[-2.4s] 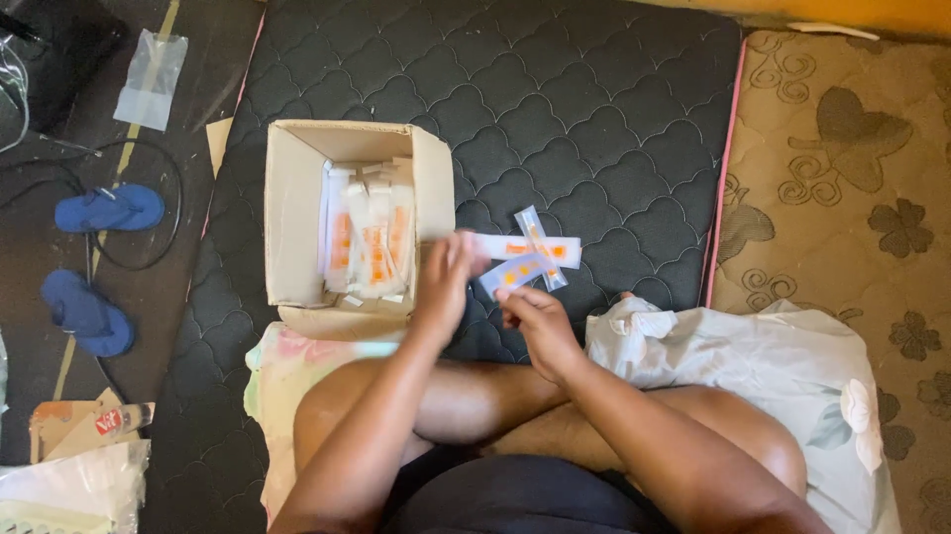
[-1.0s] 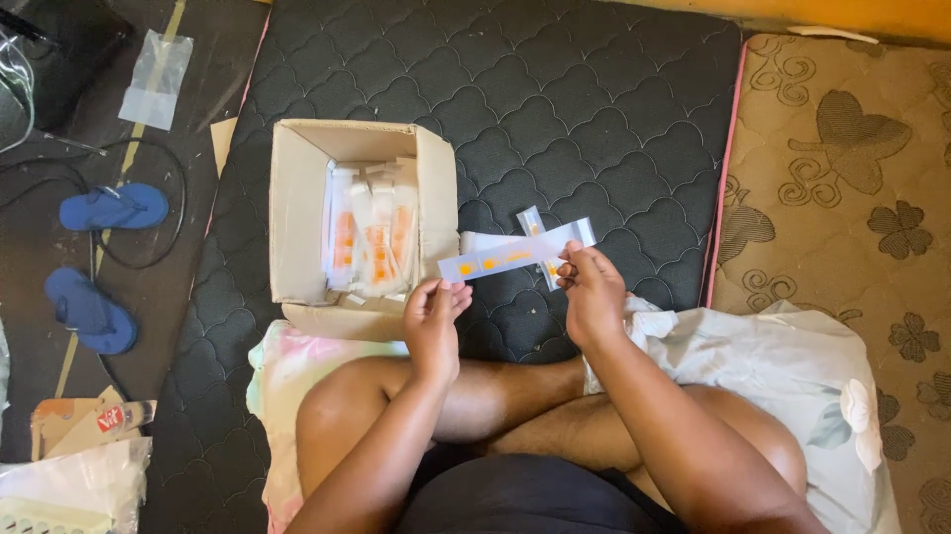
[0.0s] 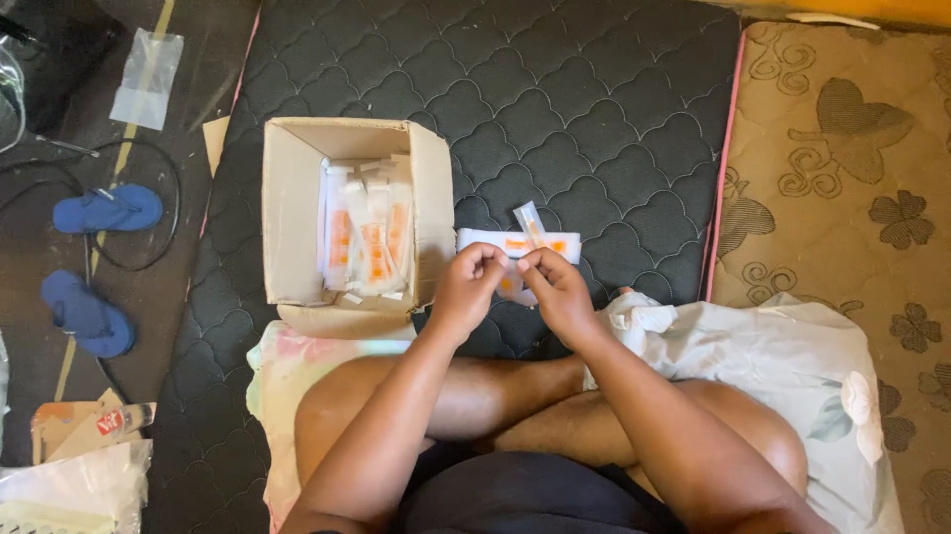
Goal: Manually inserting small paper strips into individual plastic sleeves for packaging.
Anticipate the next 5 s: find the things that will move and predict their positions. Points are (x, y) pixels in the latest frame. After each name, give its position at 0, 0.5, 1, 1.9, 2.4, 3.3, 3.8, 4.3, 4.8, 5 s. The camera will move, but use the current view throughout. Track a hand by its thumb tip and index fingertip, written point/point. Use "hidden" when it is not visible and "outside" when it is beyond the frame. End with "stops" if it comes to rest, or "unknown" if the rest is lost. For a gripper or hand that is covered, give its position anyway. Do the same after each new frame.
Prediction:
translucent plastic sleeve with orange print: (511, 276) (484, 259) (482, 260) (532, 271) (508, 242) (508, 238) (540, 260) (533, 250) (509, 246) (507, 245)
left hand: (503, 260)/(505, 259) (465, 187)/(470, 183) (468, 185)/(472, 181) (484, 282)/(484, 277) (435, 266)/(433, 262) (444, 264)/(439, 249) (481, 280)/(473, 249) (467, 280)/(464, 275) (441, 271)/(438, 268) (438, 267)/(436, 261)
right hand: (522, 262)/(516, 271) (489, 320)/(489, 318) (487, 324)/(490, 335) (504, 282)/(503, 301) (558, 244)/(551, 239) (588, 233)/(579, 228) (509, 279)/(509, 285) (530, 264)/(536, 269) (577, 244)/(576, 240) (576, 244)/(575, 239)

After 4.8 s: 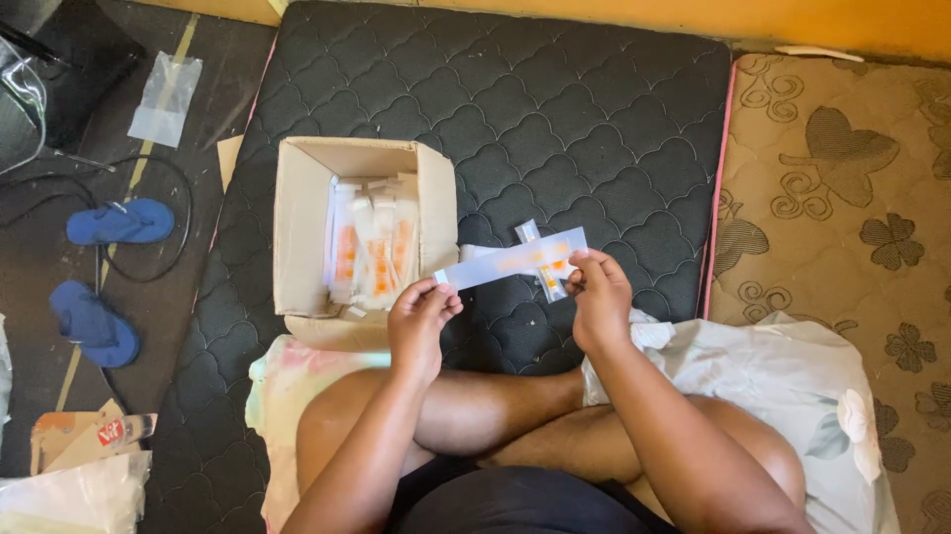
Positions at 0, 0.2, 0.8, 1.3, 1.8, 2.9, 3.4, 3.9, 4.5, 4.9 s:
translucent plastic sleeve with orange print: (511, 261) (509, 260) (516, 279) (486, 259) (484, 258) (531, 276) (526, 260) (523, 255) (517, 286) (500, 288)
left hand: (445, 285)/(442, 282) (442, 281)/(440, 275) (508, 260)/(512, 252) (473, 195)/(477, 188) (481, 189)/(481, 181) (475, 300)/(479, 311) (458, 296)/(463, 305) (450, 276)/(448, 271) (507, 274)/(510, 270) (484, 232)/(488, 230)
right hand: (576, 260)/(575, 256) (576, 260)/(575, 255) (523, 274)/(524, 273) (500, 309)/(504, 304) (496, 330)/(499, 329) (519, 294)/(518, 297) (569, 261)/(569, 257) (564, 262)/(565, 263) (524, 276)/(522, 282) (505, 298)/(509, 301)

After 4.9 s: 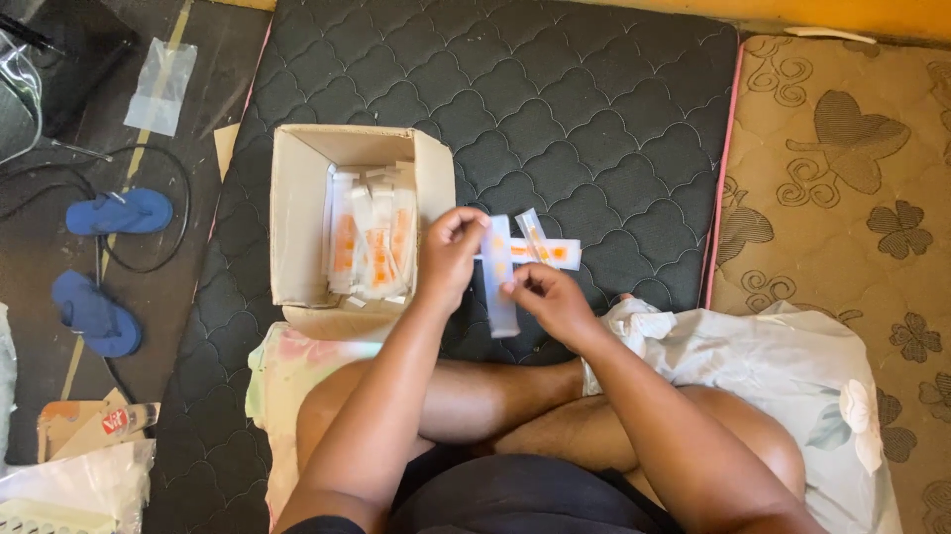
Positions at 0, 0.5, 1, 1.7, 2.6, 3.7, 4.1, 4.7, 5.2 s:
translucent plastic sleeve with orange print: (499, 276) (479, 264) (510, 263) (516, 259) (508, 256) (532, 271) (507, 256) (491, 251) (501, 269)
left hand: (482, 219)/(487, 216) (458, 190)/(462, 188) (481, 215)/(472, 194) (465, 294)/(465, 289) (444, 294)/(443, 286) (473, 288)/(470, 281) (440, 277)/(440, 271) (427, 270)/(426, 266) (501, 273)/(499, 263)
right hand: (505, 286)/(508, 289) (494, 322)/(498, 323) (483, 309)/(484, 312) (524, 278)/(522, 274) (576, 241)/(572, 237) (500, 283)/(509, 288) (533, 263)/(539, 264) (571, 245)/(569, 236) (514, 278)/(517, 263)

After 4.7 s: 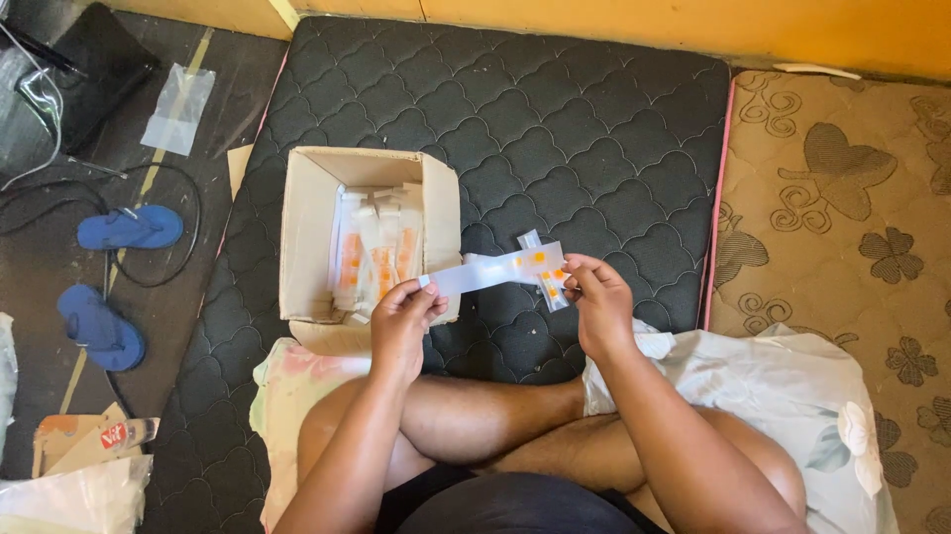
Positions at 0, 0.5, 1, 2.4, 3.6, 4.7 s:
translucent plastic sleeve with orange print: (493, 270) (503, 287) (500, 290) (514, 290) (514, 281) (492, 298)
left hand: (432, 287)/(430, 283) (503, 291)/(501, 281) (493, 237)/(498, 232) (489, 319)/(495, 327) (448, 315)/(450, 311) (469, 225)/(478, 227)
right hand: (571, 265)/(569, 256) (516, 296)/(518, 282) (511, 301)/(512, 299) (495, 316)/(487, 322) (558, 272)/(552, 276) (507, 311)/(504, 324)

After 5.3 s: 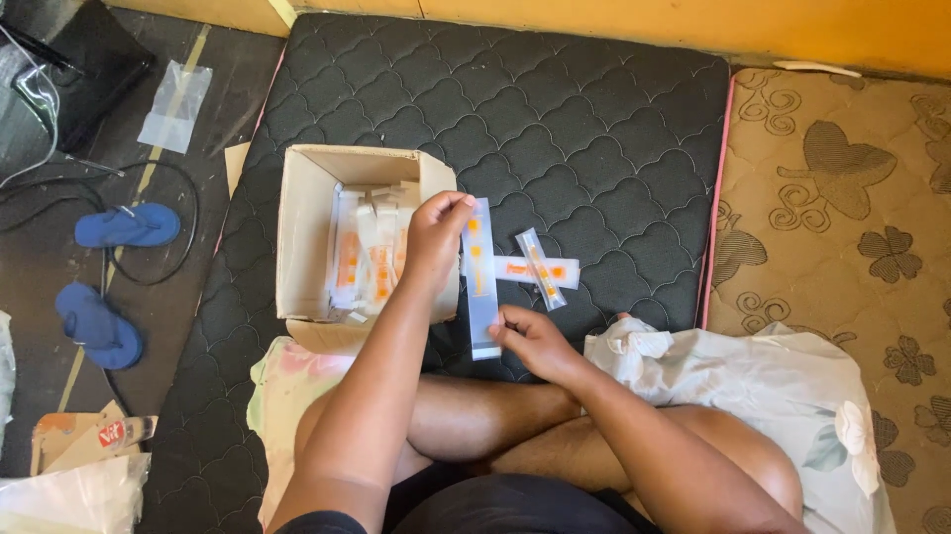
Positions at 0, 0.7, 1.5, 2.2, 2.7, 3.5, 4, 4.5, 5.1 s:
translucent plastic sleeve with orange print: (480, 277) (513, 296) (495, 279) (524, 270) (526, 271) (526, 264) stops
small narrow clear packet with orange print: (539, 268) (539, 268) (539, 268) (539, 268) (539, 268) (568, 248) (544, 267) (549, 258) (549, 258)
left hand: (468, 200)/(476, 202) (480, 322)/(476, 312) (440, 307)/(439, 298) (504, 321)/(497, 287) (500, 322)/(491, 280) (498, 323)/(484, 278) (500, 298)/(508, 287) (252, 241)/(271, 235) (270, 236)/(282, 228)
right hand: (491, 330)/(496, 340) (487, 322)/(491, 342) (559, 269)/(549, 272) (572, 277)/(574, 271) (570, 275)/(578, 265) (568, 286)/(567, 266) (531, 298)/(530, 277) (354, 257)/(378, 249) (363, 250)/(367, 252)

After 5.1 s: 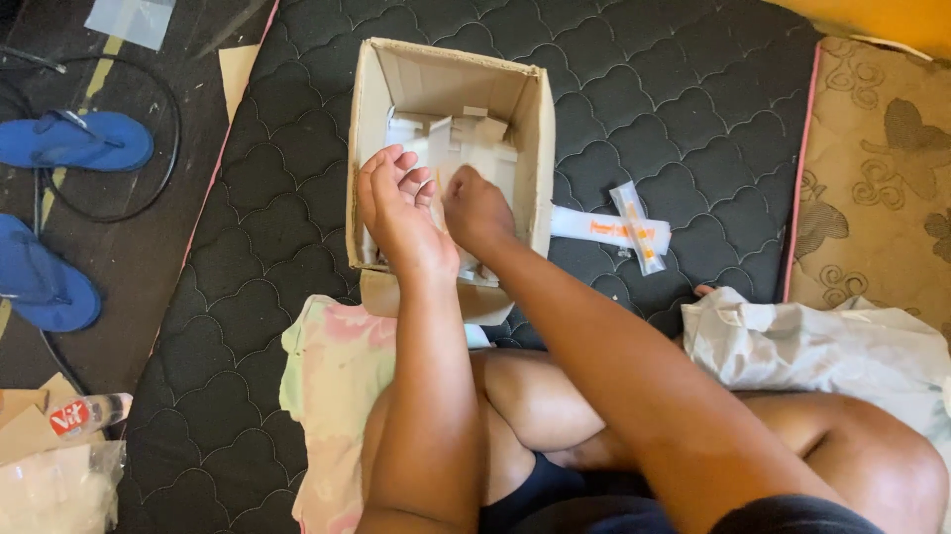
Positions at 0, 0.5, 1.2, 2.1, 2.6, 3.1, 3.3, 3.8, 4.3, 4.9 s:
translucent plastic sleeve with orange print: (441, 175) (628, 227) (689, 226) (657, 207) (635, 226) (663, 245) (641, 244) (631, 227) (628, 232) (716, 220)
left hand: (383, 158)/(393, 150) (607, 214)/(594, 215) (663, 228)/(656, 227) (605, 207)/(602, 207) (642, 228)/(633, 226) (656, 228)/(655, 242) (626, 196)/(630, 207) (622, 175)/(626, 187) (623, 179)/(625, 188) (684, 240)/(674, 251)
right hand: (453, 195)/(455, 199) (661, 236)/(659, 217) (654, 225)/(647, 241) (740, 217)/(722, 212) (694, 237)/(698, 220) (672, 235)/(670, 247) (644, 264)/(644, 276) (633, 316)/(630, 311) (629, 327)/(629, 323) (673, 244)/(673, 264)

